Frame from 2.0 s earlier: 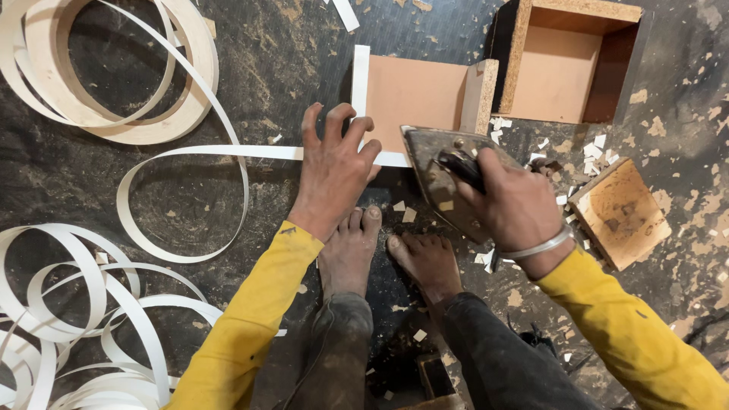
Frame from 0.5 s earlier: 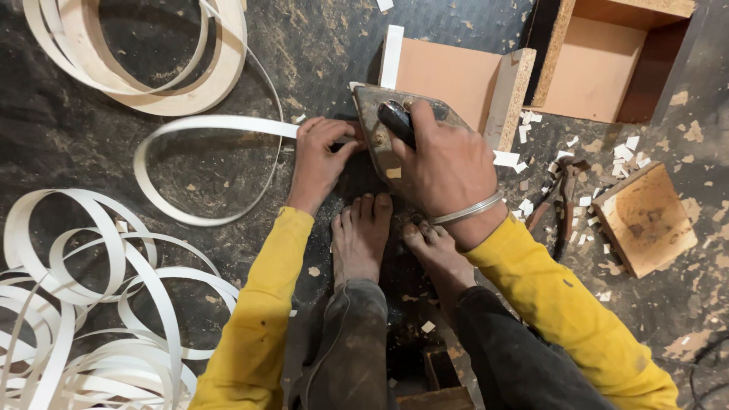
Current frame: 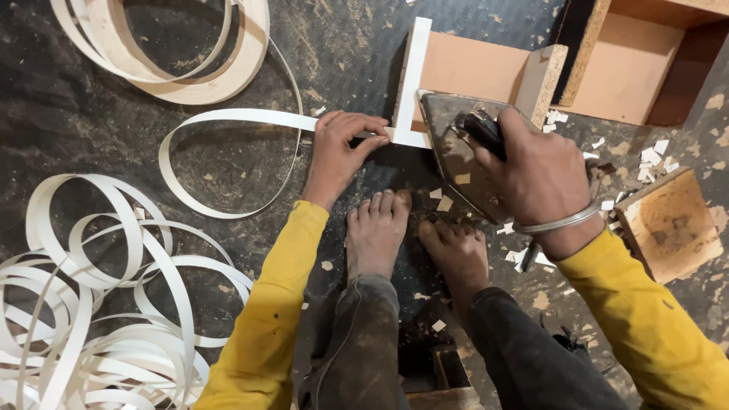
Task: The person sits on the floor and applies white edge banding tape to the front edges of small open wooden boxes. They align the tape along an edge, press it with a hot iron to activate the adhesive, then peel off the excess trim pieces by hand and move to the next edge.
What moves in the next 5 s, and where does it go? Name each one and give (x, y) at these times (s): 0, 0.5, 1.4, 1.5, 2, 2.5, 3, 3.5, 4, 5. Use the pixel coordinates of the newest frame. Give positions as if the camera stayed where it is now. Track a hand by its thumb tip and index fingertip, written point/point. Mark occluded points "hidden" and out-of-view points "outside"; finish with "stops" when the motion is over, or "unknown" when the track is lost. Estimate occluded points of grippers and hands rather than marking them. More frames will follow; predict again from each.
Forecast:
metal clothes iron with black handle: (469, 148) (408, 127) (490, 145) (461, 140) (464, 148) (616, 217) (701, 254) stops
long white edge banding strip: (222, 115) (233, 123) (235, 121) (235, 123) (243, 126) (245, 118) (221, 121) (212, 118) (209, 136) (182, 138)
left hand: (386, 139)/(380, 137) (372, 151)/(373, 137) (373, 154)/(383, 139) (367, 158)/(379, 142) (360, 157)/(367, 131) (380, 159)/(378, 120) (372, 139)/(367, 132) (389, 137)/(378, 128) (386, 128)/(384, 128) (428, 59)/(398, 15)
right hand: (473, 146)/(503, 132) (395, 140)/(421, 112) (494, 177)/(511, 149) (454, 174)/(464, 135) (465, 183)/(475, 148) (426, 255)/(414, 239) (431, 230)/(421, 205) (413, 181)/(408, 140) (407, 173)/(405, 133) (427, 113)/(443, 86)

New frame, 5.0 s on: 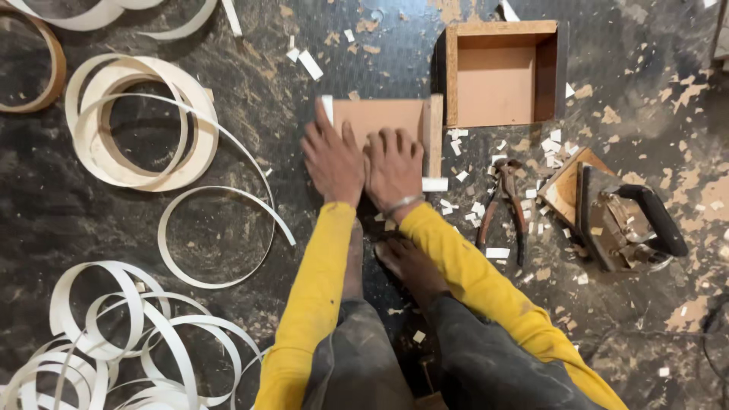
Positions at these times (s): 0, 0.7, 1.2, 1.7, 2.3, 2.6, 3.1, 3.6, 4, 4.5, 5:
left hand: (346, 116)/(312, 91) (348, 118)/(313, 96) (345, 120)/(319, 95) (347, 122)/(314, 98) (330, 113)/(312, 96) (326, 113)/(316, 99) (288, 135)/(314, 105) (280, 143)/(303, 108) (367, 123)/(329, 100) (360, 118)/(318, 108) (333, 120)/(318, 116)
right hand: (361, 155)/(369, 131) (408, 149)/(424, 110) (394, 257)/(381, 243) (393, 259)/(387, 248) (468, 127)/(433, 125) (405, 123)/(446, 103) (328, 166)/(340, 112) (280, 200)/(264, 143) (429, 138)/(444, 113) (426, 148)/(458, 119) (395, 261)/(383, 247)

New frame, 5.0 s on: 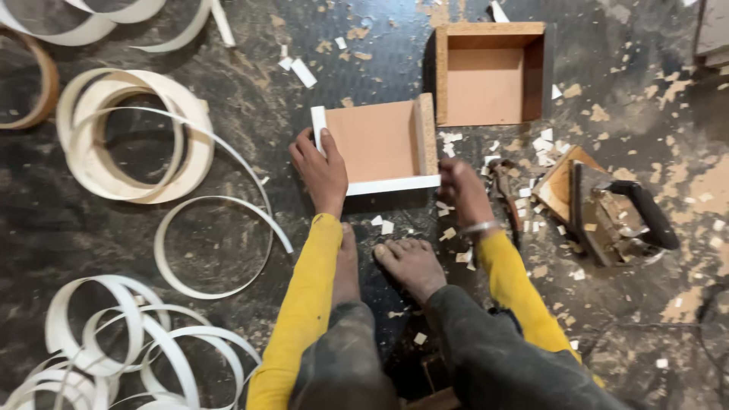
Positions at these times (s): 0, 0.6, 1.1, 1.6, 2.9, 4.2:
three-sided wooden box with white edging: (376, 146) (380, 146) (381, 146) (381, 144) (364, 142) (372, 123)
long white edge banding strip: (162, 224) (162, 224) (162, 224) (162, 224) (221, 213) (249, 197)
left hand: (326, 126)/(310, 123) (335, 130)/(317, 131) (338, 127)/(321, 128) (339, 123)/(322, 123) (371, 199)/(377, 174) (395, 185)/(395, 181)
right hand: (393, 264)/(380, 250) (399, 259)/(388, 244) (450, 175)/(448, 179) (406, 239)/(403, 230) (404, 201)/(408, 183) (422, 182)/(423, 171)

